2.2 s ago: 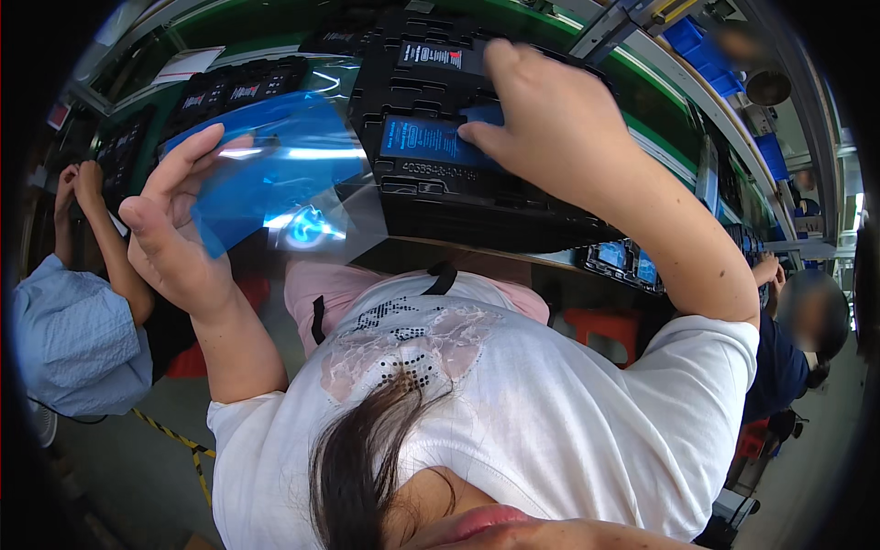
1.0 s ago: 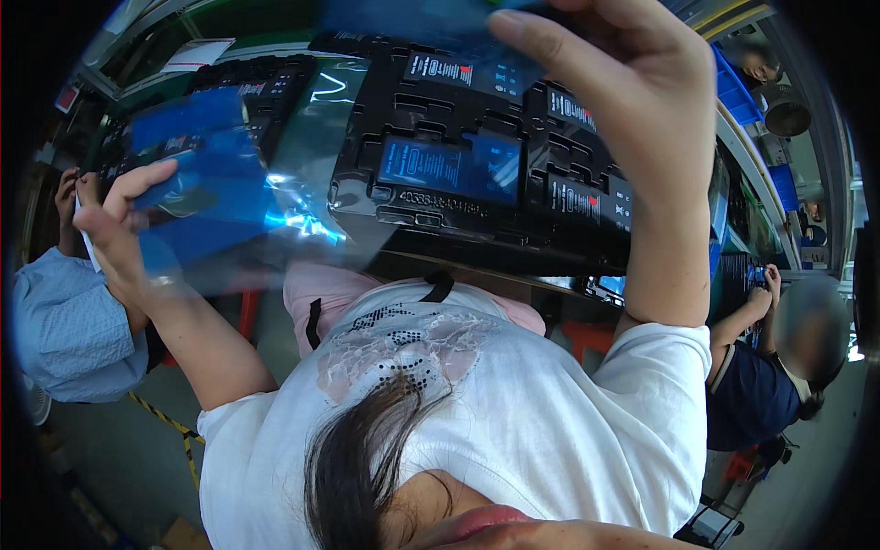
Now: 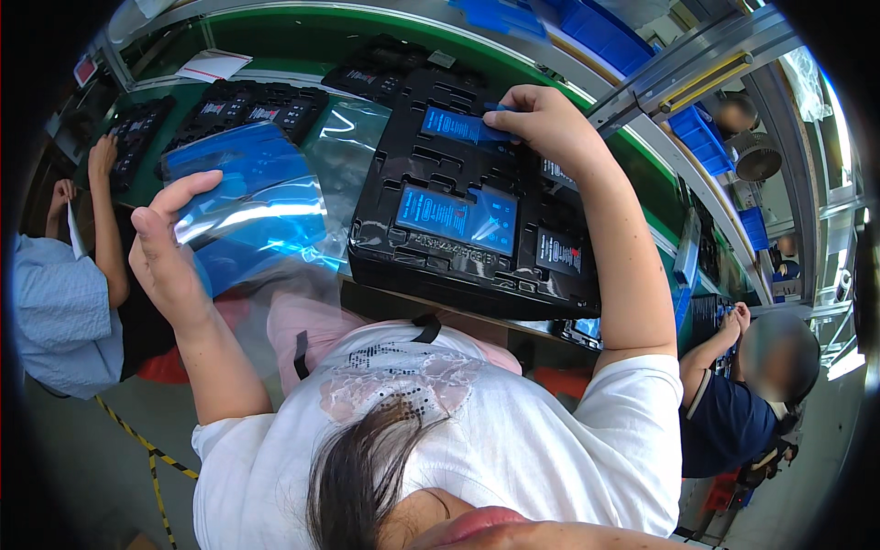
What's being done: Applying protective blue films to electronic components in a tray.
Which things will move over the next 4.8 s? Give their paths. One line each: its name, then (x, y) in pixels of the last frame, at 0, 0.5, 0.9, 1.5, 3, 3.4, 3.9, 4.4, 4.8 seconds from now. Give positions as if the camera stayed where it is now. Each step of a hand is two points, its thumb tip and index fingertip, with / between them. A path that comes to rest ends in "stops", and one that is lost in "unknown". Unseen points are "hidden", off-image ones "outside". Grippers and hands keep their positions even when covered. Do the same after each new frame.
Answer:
clear backing sheet with blue films: (254, 213) (260, 233) (260, 219) (328, 247) (205, 224) (201, 233) (214, 222) (219, 224) (227, 229)
blue protective film: hidden hidden hidden (348, 198) (501, 95) (518, 108) (499, 94) (483, 110) (535, 136)
left hand: (130, 215)/(203, 174) (135, 214)/(206, 179) (131, 224)/(194, 176) (303, 302)/(282, 120) (178, 219)/(169, 194) (176, 228)/(151, 193) (189, 229)/(141, 193) (187, 225)/(186, 194) (192, 225)/(190, 188)
right hand: (485, 119)/(500, 122) (485, 123)/(500, 124) (516, 99)/(550, 67) (407, 255)/(406, 202) (533, 136)/(534, 122) (549, 123)/(546, 99) (532, 129)/(535, 104) (534, 136)/(533, 120) (574, 155)/(586, 145)

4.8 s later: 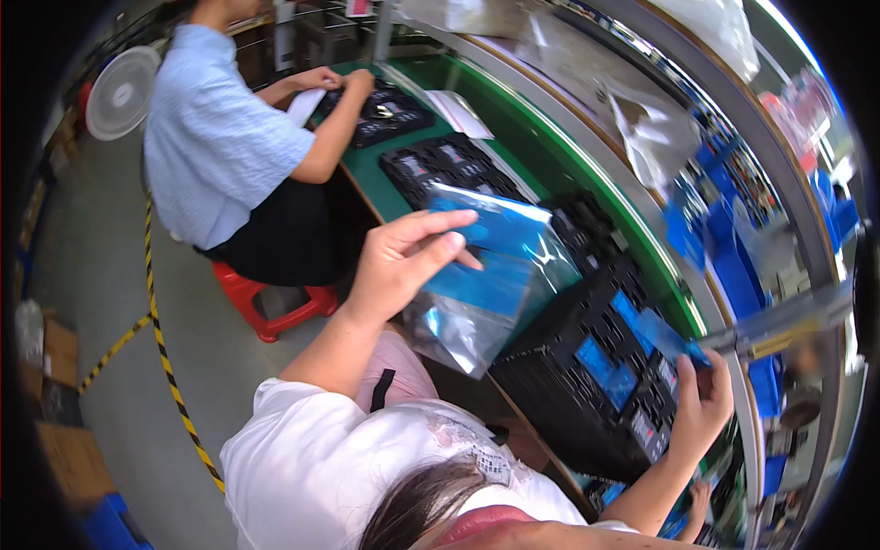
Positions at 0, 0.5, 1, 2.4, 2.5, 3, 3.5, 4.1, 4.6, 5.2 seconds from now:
clear backing sheet with blue films: (478, 268) (432, 241) (441, 243) (437, 232) (438, 233) (451, 239) (607, 326) (549, 355) (512, 316) (614, 364)
blue protective film: (668, 338) (658, 400) (647, 427) (641, 428) (641, 429) (653, 432) stops
blue protective film: hidden hidden hidden hidden hidden hidden hidden (589, 386) (745, 330) (727, 243)
left hand: (458, 243)/(471, 218) (397, 216)/(415, 200) (402, 207)/(427, 199) (403, 204)/(419, 187) (405, 207)/(423, 190) (410, 208)/(432, 194) (592, 309)/(617, 290) (544, 349)/(552, 337) (476, 245)/(495, 271) (579, 387)/(612, 366)
right hand: (685, 361)/(695, 358) (671, 404)/(674, 412) (666, 431)/(664, 441) (652, 434)/(660, 442) (653, 434)/(662, 439) (644, 460)/(647, 440) (641, 393)/(688, 340) (582, 408)/(603, 375) (748, 365)/(745, 361) (739, 266)/(732, 276)

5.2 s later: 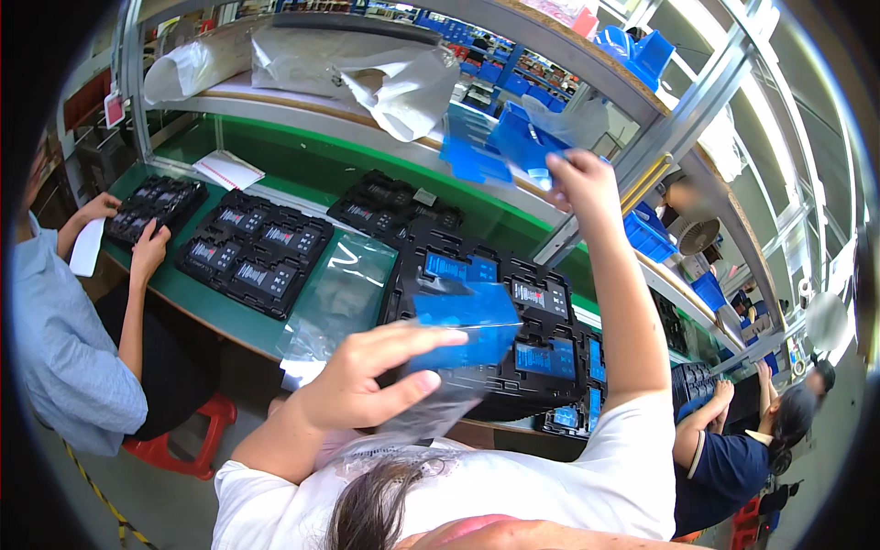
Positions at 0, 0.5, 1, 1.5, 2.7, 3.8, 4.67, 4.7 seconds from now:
clear backing sheet with blue films: (457, 337) (482, 351) (502, 364) (506, 368) (508, 370) (505, 369) (508, 375) (509, 374)
blue protective film: (545, 357) (545, 357) (545, 357) (545, 357) (545, 357) (545, 357) (563, 356) (565, 354)
blue protective film: (525, 144) (522, 150) (563, 263) (529, 275) (535, 291) (530, 294) (539, 289) (542, 286)
left hand: (437, 379)/(456, 340) (464, 381)/(476, 336) (471, 413)/(490, 377) (477, 409)/(494, 370) (478, 408)/(494, 370) (476, 409)/(494, 370) (476, 402)/(491, 369) (477, 401)/(491, 369)
right hand: (550, 159)/(548, 171) (536, 170)/(544, 169) (582, 261)/(580, 263) (548, 273)/(553, 279) (557, 283)/(561, 288) (548, 291)/(552, 292) (578, 305)/(582, 322) (582, 302)/(587, 318)

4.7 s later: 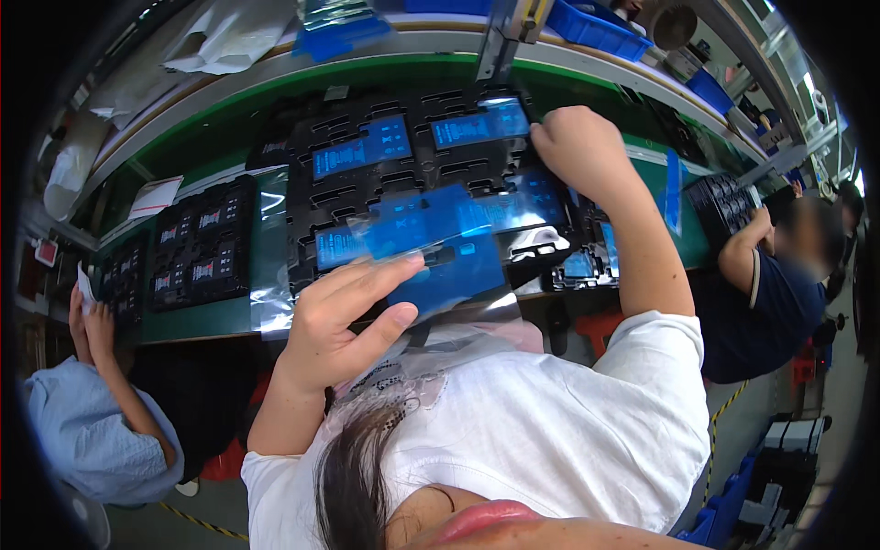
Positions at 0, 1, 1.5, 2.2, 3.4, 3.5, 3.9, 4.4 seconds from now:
clear backing sheet with blue films: (443, 261) (400, 256) (402, 249) (403, 244) (414, 250) (414, 249) (416, 248) (394, 233)
black plastic tray of batteries: (424, 176) (637, 199) (594, 216) stops
blue protective film: (362, 147) (596, 164) (564, 180) stops
blue protective film: (525, 202) (684, 226) (633, 244) (621, 253) stops
blue protective film: (480, 125) (633, 156) (607, 184) (607, 192) stops
left hand: (413, 310)/(415, 264) (324, 240)/(327, 203) (343, 245)/(340, 211) (342, 244)/(340, 211) (349, 241)/(342, 208) (350, 240)/(346, 207) (350, 243)/(345, 209) (338, 239)/(335, 203)
right hand: (536, 127)/(555, 144) (683, 249)/(681, 236) (610, 265)/(598, 264) (536, 294)/(552, 247) (557, 303)/(555, 264) (558, 298)/(558, 259) (557, 294)/(563, 259) (584, 385)/(611, 391)

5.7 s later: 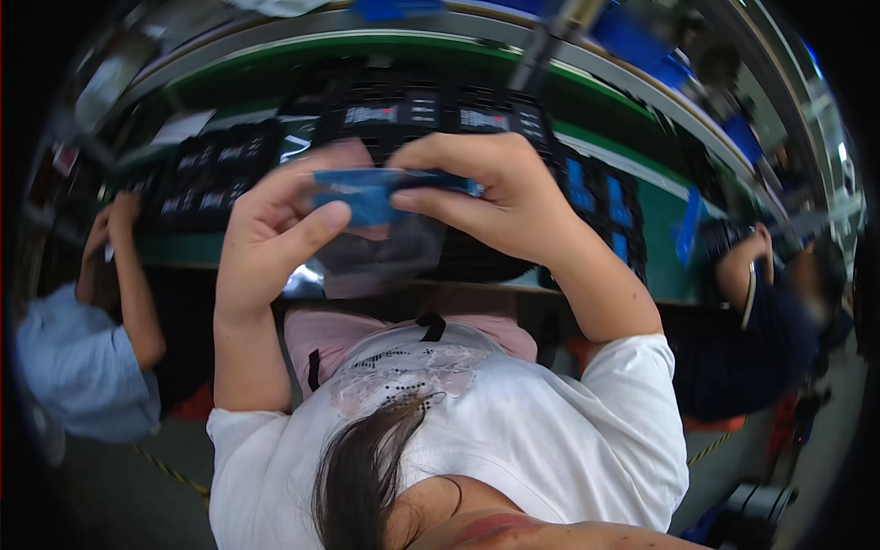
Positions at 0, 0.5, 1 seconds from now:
clear backing sheet with blue films: (369, 220) (248, 266) (227, 260)
blue protective film: (406, 186) (397, 115) (377, 173)
left hand: (343, 211)/(351, 153) (128, 295)/(193, 246) (169, 288)/(193, 267)
right hand: (403, 204)/(397, 171) (422, 110)/(435, 109) (385, 160)/(409, 162)

